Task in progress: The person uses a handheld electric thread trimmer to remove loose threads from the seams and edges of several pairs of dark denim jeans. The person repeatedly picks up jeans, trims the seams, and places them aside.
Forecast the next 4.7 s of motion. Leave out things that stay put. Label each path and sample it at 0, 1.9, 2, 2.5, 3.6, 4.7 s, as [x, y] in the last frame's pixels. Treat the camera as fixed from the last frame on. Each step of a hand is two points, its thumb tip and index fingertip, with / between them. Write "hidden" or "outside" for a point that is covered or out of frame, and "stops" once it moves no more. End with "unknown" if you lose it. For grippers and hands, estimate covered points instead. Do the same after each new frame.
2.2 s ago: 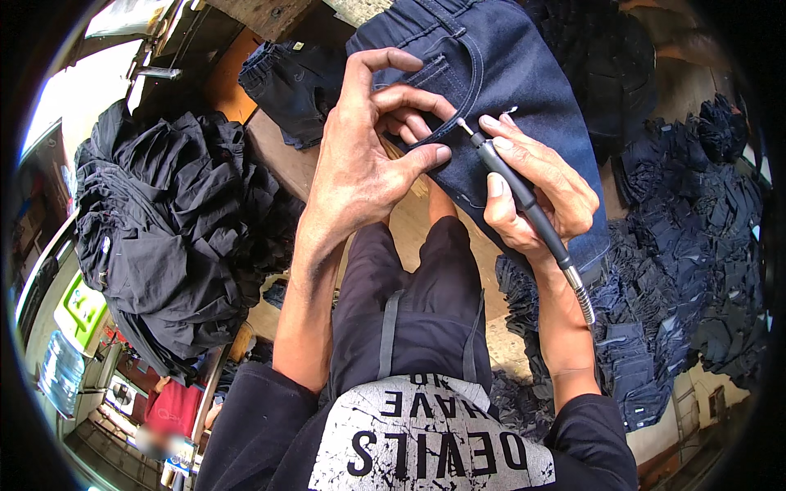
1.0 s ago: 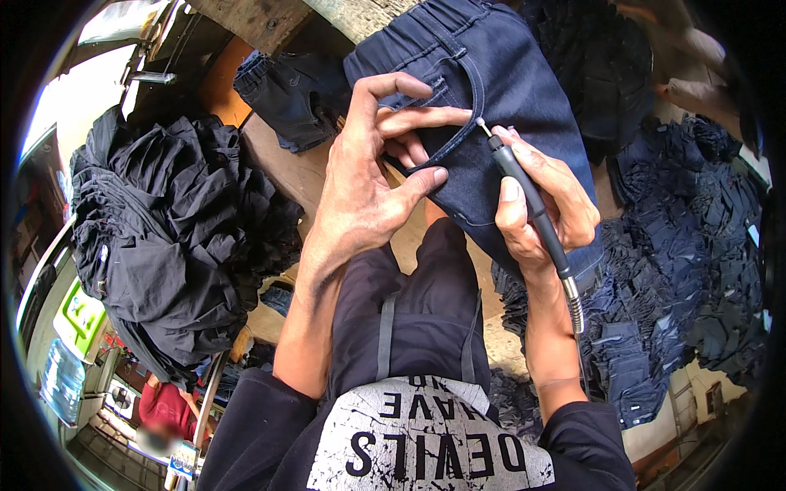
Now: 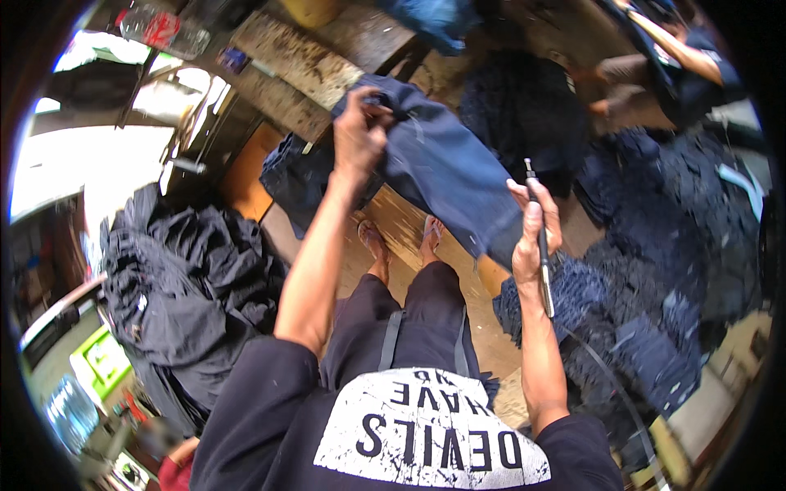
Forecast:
black handheld electric thread trimmer: [539, 233] [526, 282] [526, 282] [529, 274] [537, 268] [529, 273]
dark blue denim shorts: [440, 166] [447, 200] [447, 200] [446, 196] [442, 192] [438, 194]
left hand: [391, 115]/[379, 92] [469, 260]/[459, 255] [469, 260]/[459, 255] [465, 253]/[458, 254] [453, 243]/[452, 243] [444, 238]/[446, 242]
right hand: [533, 206]/[529, 182] [511, 269]/[510, 259] [511, 269]/[511, 259] [514, 261]/[514, 249] [523, 256]/[522, 244] [515, 262]/[515, 252]

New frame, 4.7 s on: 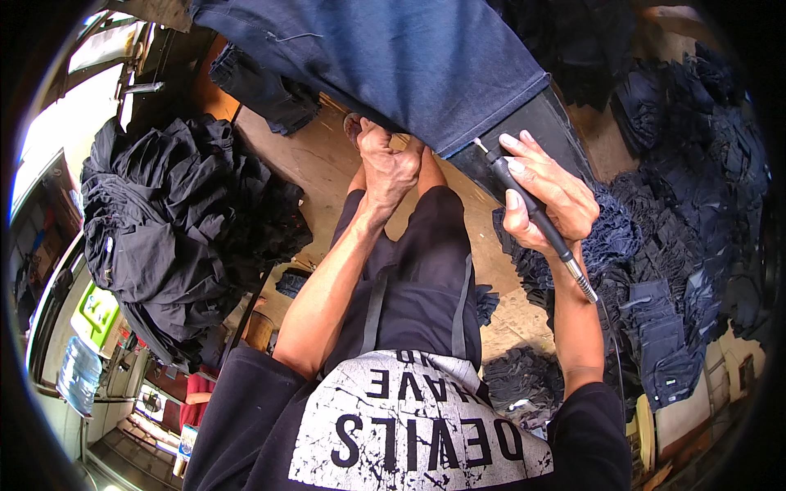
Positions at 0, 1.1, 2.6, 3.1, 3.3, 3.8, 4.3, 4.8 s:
black handheld electric thread trimmer: [532, 209] [528, 211] [552, 196] [562, 188] [564, 187] [564, 185] [560, 190] [539, 204]
left hand: [404, 127]/[407, 134] [433, 122]/[415, 102] [437, 129]/[391, 89] [437, 129]/[391, 90] [439, 128]/[398, 91] [439, 124]/[403, 89] [432, 117]/[425, 110] [434, 117]/[426, 109]
right hand: [509, 182]/[508, 164] [508, 189]/[506, 166] [542, 171]/[540, 144] [547, 163]/[553, 139] [554, 161]/[561, 137] [550, 159]/[557, 136] [548, 162]/[552, 139] [531, 182]/[524, 153]

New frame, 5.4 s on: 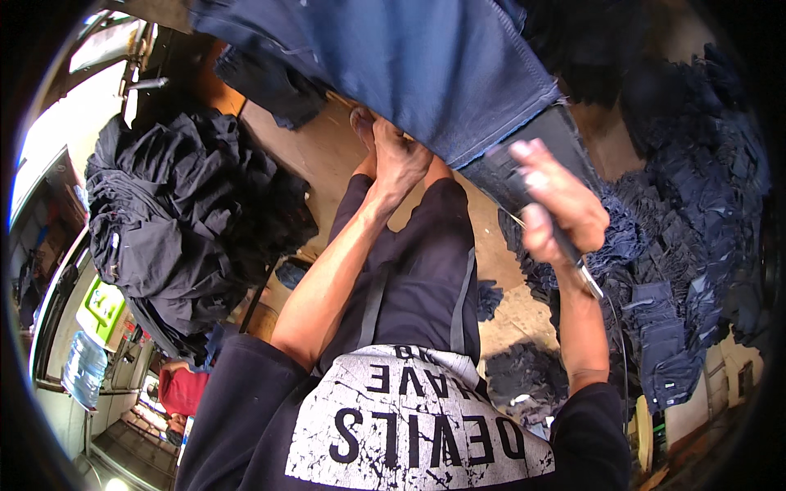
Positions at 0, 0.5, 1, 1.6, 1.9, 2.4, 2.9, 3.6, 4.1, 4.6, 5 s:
black handheld electric thread trimmer: [549, 221] [569, 142] [593, 170] [570, 353] [478, 297] [453, 337] [418, 317] [582, 278] [547, 281] [441, 158] [522, 111]
dark blue denim shorts: [405, 61] [390, 8] [454, 61] [559, 252] [382, 175] [231, 120] [252, 66] stops
dark blue denim shorts with white label: hidden [574, 230] [574, 230] [574, 230] [574, 230] [574, 230] [574, 230] [582, 226] [577, 228] [463, 69] [445, 52]
left hand: [436, 131]/[424, 118] outside [332, 7]/[322, 18] [506, 259]/[516, 247] [367, 147]/[357, 121] [222, 125]/[219, 116] [268, 142]/[270, 126] [392, 215]/[411, 189] [586, 161]/[607, 170] outside [315, 17]/outside
right hand: [542, 194]/[548, 163] [540, 89]/[561, 75] [600, 158]/[605, 150] [593, 337]/[598, 331] [477, 274]/[486, 272] [454, 289]/[465, 289] [416, 275]/[424, 273] [598, 257]/[607, 270] [549, 260]/[576, 268] [411, 101]/[452, 84] [463, 66]/[518, 50]

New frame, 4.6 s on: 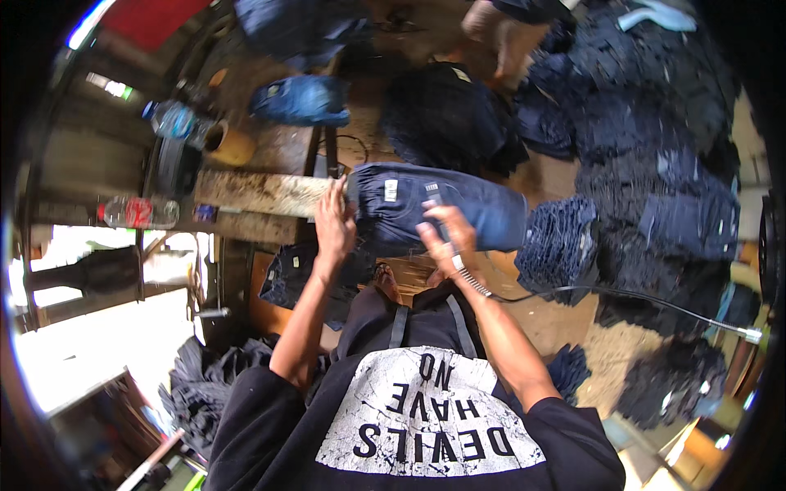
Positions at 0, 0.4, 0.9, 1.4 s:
black handheld electric thread trimmer: [447, 239] [462, 206] [470, 209] [427, 222]
dark blue denim shorts with white label: [432, 211] [418, 210] [413, 210] [419, 203]
left hand: [357, 210]/[349, 182] [362, 220]/[335, 194] [396, 218]/[373, 187] [393, 220]/[364, 189]
right hand: [424, 228]/[432, 212] [431, 207]/[443, 185] [448, 195]/[446, 188] [407, 220]/[401, 207]

